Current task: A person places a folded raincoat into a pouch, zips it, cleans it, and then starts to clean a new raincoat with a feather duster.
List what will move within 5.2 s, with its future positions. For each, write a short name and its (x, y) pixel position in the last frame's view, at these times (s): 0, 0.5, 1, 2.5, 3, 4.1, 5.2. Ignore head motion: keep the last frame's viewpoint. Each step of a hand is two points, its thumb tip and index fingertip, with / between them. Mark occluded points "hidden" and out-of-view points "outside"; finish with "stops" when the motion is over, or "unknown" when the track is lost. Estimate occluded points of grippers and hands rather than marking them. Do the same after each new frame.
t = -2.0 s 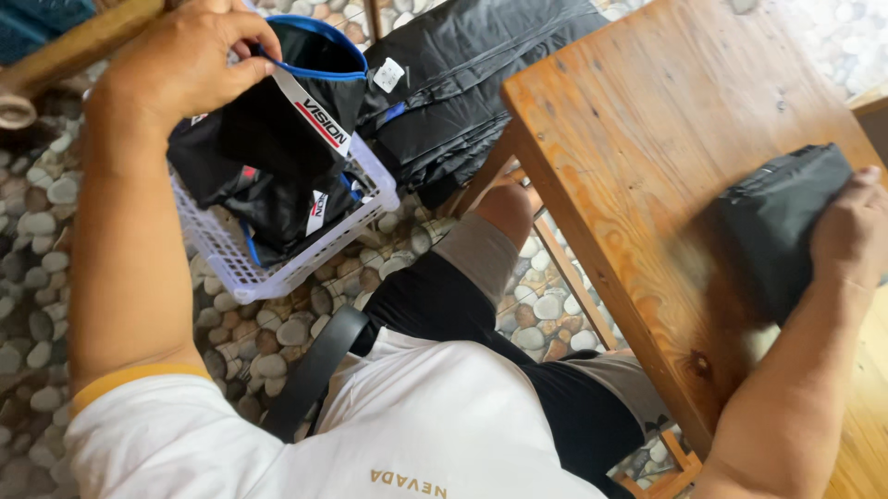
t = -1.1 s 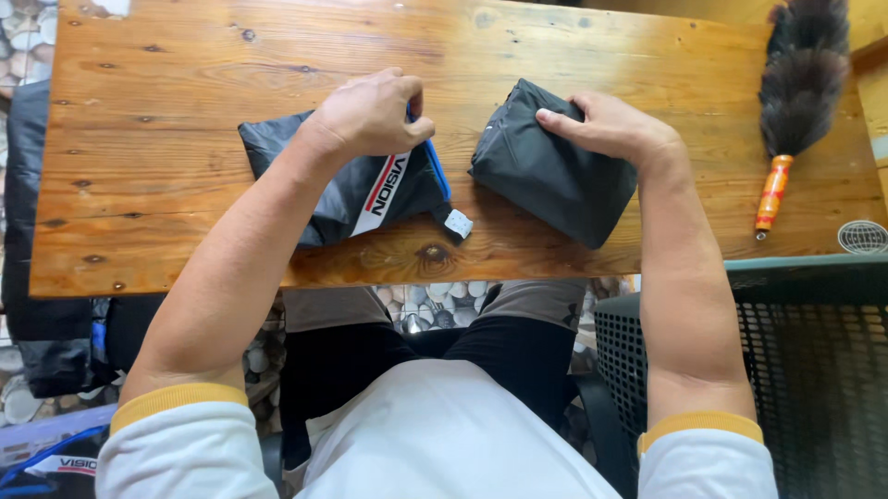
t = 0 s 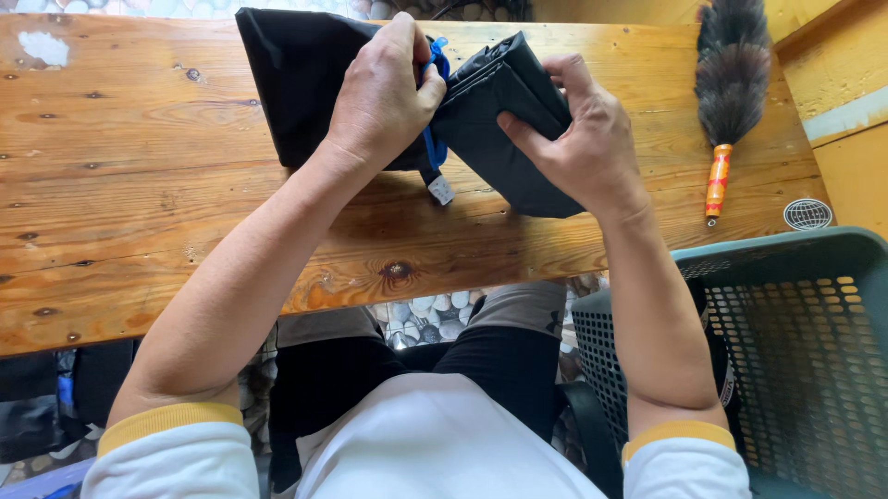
black VISION pouch with blue zipper: (326, 90) (324, 63) (307, 72) (344, 3) (321, 26) (334, 45) (478, 11)
folded dark grey raincoat: (502, 128) (491, 114) (476, 115) (472, 114) (453, 120) (489, 148) (440, 153)
left hand: (432, 81)/(422, 72) (439, 61)/(439, 60) (418, 66)/(415, 54) (450, 55)/(455, 45) (422, 72)/(429, 70) (445, 108)/(462, 84) (434, 121)/(403, 58)
right hand: (507, 126)/(538, 85) (477, 129)/(504, 63) (480, 122)/(500, 72) (463, 123)/(473, 78) (449, 130)/(442, 88) (470, 111)/(453, 64) (462, 159)/(488, 98)

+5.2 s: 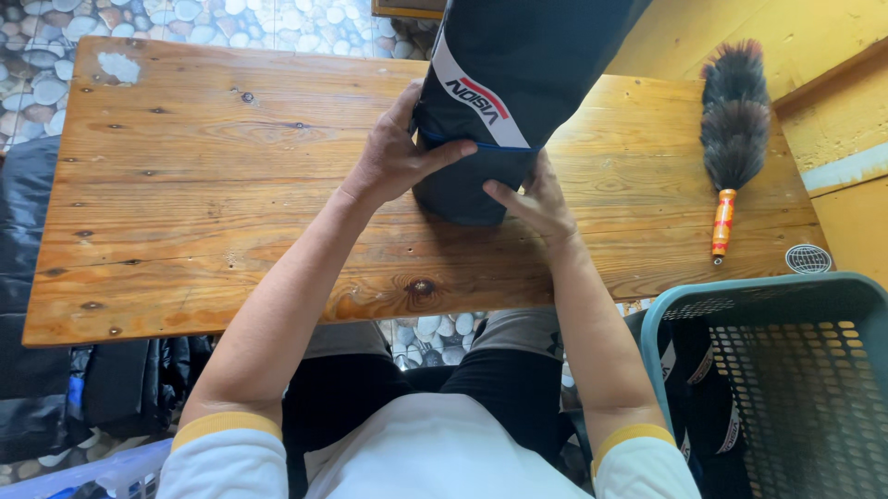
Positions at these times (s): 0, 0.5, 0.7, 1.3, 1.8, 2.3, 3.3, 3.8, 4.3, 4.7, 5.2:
black VISION pouch with blue zipper: (516, 62) (512, 52) (505, 48) (463, 45) (425, 46) (428, 50) (339, 143) (357, 52) (413, 50) (389, 52) (344, 50)
folded dark grey raincoat: (469, 183) (470, 182) (471, 182) (475, 187) (462, 195) (473, 185) (485, 198) (485, 173) (452, 191) (439, 189) (444, 157)
left hand: (473, 154)/(448, 97) (449, 128)/(451, 110) (455, 122)/(452, 119) (444, 138)/(436, 127) (440, 133)/(423, 138) (448, 147)/(430, 138) (445, 208)/(444, 166) (480, 168)/(456, 59) (423, 142)/(406, 109) (427, 138)/(405, 136) (388, 111)/(367, 102)
right hand: (490, 189)/(516, 136) (497, 179)/(515, 139) (489, 176)/(509, 151) (485, 170)/(507, 154) (472, 180)/(492, 153) (483, 192)/(498, 177) (500, 218)/(485, 171) (490, 185)/(490, 146) (459, 192)/(473, 176) (444, 187)/(459, 170) (454, 185)/(459, 154)

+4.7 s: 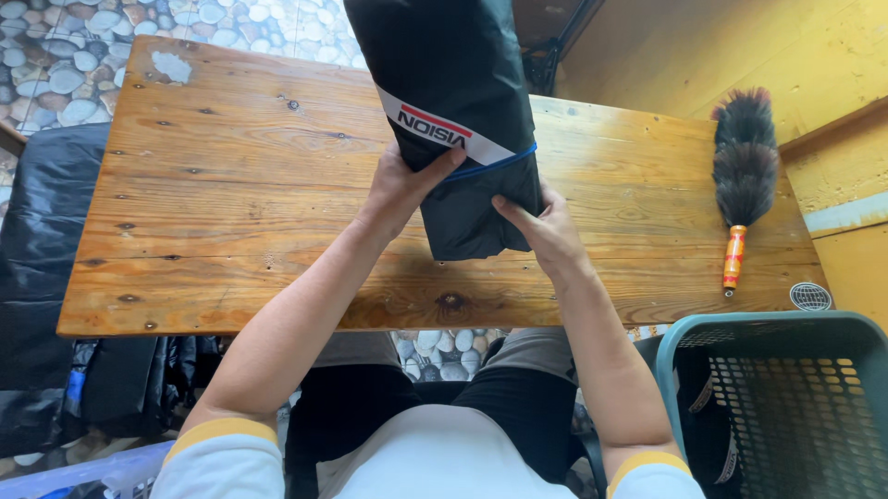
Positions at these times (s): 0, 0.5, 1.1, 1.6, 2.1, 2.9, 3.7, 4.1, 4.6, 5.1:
black VISION pouch with blue zipper: (447, 76) (401, 71) (413, 83) (439, 125) (413, 158) (481, 104) (466, 118) (483, 137) (467, 129) (459, 127)
folded dark grey raincoat: (479, 208) (481, 177) (494, 178) (542, 196) (520, 211) (535, 196) (510, 215) (537, 217) (546, 192) hidden
left hand: (477, 159)/(450, 155) (439, 131)/(414, 120) (446, 150)/(425, 132) (460, 229)/(433, 230) (482, 217)/(496, 159) (478, 154)/(444, 122) (473, 163)/(448, 146) (499, 196)/(470, 171) (486, 181)/(457, 161) (473, 164)/(453, 161)
right hand: (484, 206)/(499, 191) (490, 205)/(495, 175) (486, 198)/(510, 173) (532, 217)/(550, 195) (514, 232)/(524, 224) (528, 195)/(552, 172) (514, 222)/(532, 199) (506, 206)/(522, 196) (503, 190)/(508, 183) (522, 182)/(522, 175)

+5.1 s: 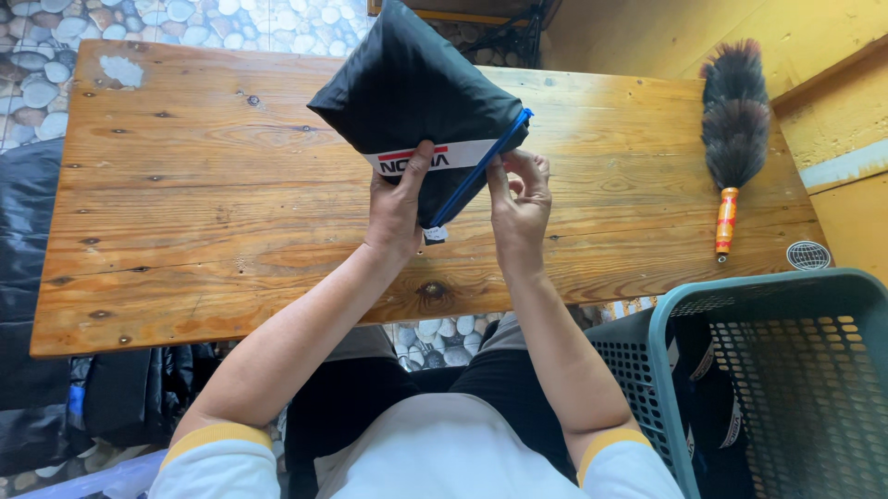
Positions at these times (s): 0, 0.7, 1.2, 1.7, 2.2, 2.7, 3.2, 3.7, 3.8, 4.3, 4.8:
black VISION pouch with blue zipper: (420, 111) (495, 151) (495, 189) (505, 215) (495, 222) (474, 219) (464, 223) stops
left hand: (438, 149)/(420, 148) (394, 166)/(387, 116) (452, 187)/(435, 158) (519, 212)/(516, 127) (491, 186)/(487, 160) (457, 190)/(468, 179) (454, 199)/(447, 190) (460, 201)/(445, 200) (457, 199)/(445, 200) stops
right hand: (492, 164)/(491, 157) (552, 174)/(569, 164) (550, 187)/(563, 171) (554, 201)/(556, 185) (524, 188)/(511, 181) (503, 181)/(496, 175) (476, 206)/(483, 191) (480, 200)/(479, 194) (480, 199)/(479, 165) (480, 202)/(480, 188) (479, 208)/(488, 204)

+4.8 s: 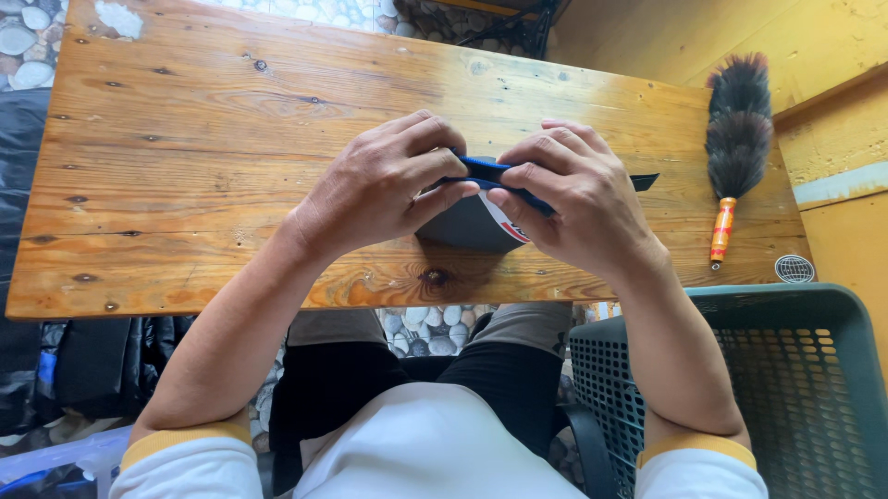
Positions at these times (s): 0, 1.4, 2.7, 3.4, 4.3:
left hand: (468, 189)/(458, 188) (469, 191)/(459, 156) (475, 181)/(469, 144) (453, 184)/(472, 153) (461, 188)/(466, 171)
right hand: (494, 198)/(503, 195) (497, 186)/(498, 174) (478, 177)/(481, 171) (427, 193)/(444, 153) (436, 195)/(444, 185)

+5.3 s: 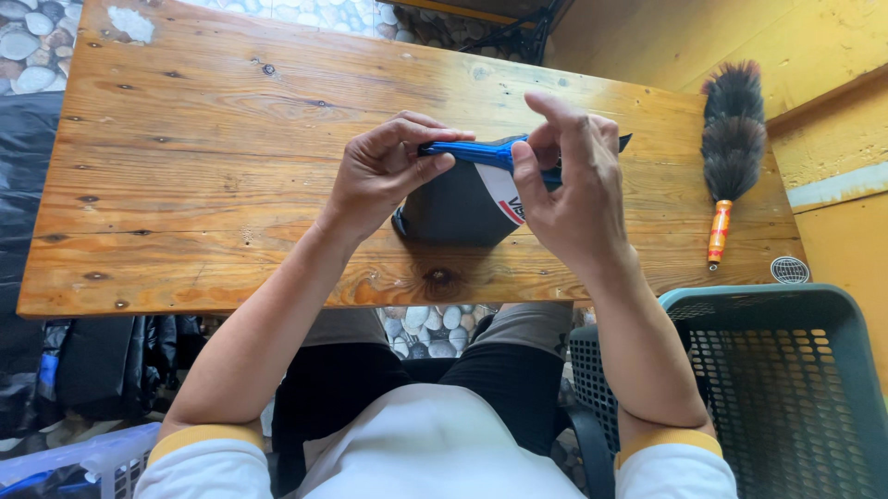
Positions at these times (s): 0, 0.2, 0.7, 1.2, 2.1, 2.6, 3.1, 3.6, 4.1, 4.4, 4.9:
black VISION pouch with blue zipper: (465, 194) (455, 190) (497, 211) (505, 208) (508, 207) (498, 209) (487, 210) (478, 202) (471, 201) stops
left hand: (448, 172)/(449, 151) (425, 167)/(428, 148) (517, 193)/(527, 163) (517, 190)/(505, 177) (515, 189)/(506, 182) (511, 187)/(515, 168) (491, 199)/(504, 158) (458, 197)/(479, 161) (447, 177)/(473, 162) (444, 179)/(472, 159) (447, 149)/(477, 167)
right hand: (520, 154)/(528, 109) (525, 199)/(534, 164) (523, 199)/(527, 176) (530, 203)/(539, 180) (519, 203)/(540, 151) (516, 196)/(526, 181) (509, 197)/(513, 183) (510, 194)/(513, 177) stops

